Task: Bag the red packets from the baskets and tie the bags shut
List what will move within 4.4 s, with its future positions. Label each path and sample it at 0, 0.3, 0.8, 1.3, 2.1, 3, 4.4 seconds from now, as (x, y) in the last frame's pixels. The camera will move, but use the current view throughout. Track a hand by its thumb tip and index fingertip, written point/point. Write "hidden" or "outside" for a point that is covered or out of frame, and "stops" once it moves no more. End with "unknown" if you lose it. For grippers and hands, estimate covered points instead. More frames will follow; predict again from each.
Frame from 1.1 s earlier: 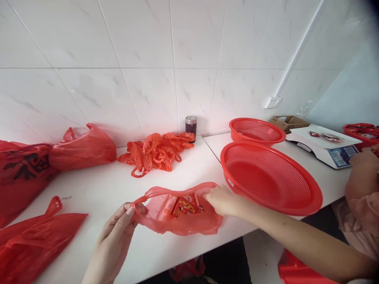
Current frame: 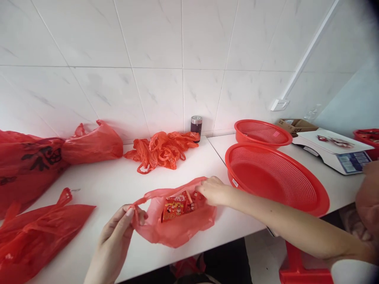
translucent red plastic bag: (175, 215) (178, 215) (170, 204) (175, 203) (169, 204) (184, 210) (180, 192)
left hand: (137, 210)/(141, 219) (140, 209)/(141, 225) (90, 198)/(96, 196) (141, 181)/(147, 156) (172, 167)/(172, 183) (167, 181)/(179, 172) (163, 186)/(166, 185)
right hand: (203, 201)/(196, 195) (215, 199)/(209, 200) (211, 139)/(207, 139) (209, 129)/(196, 135) (179, 180)/(180, 176) (176, 178)/(171, 181) (189, 172)/(191, 174)

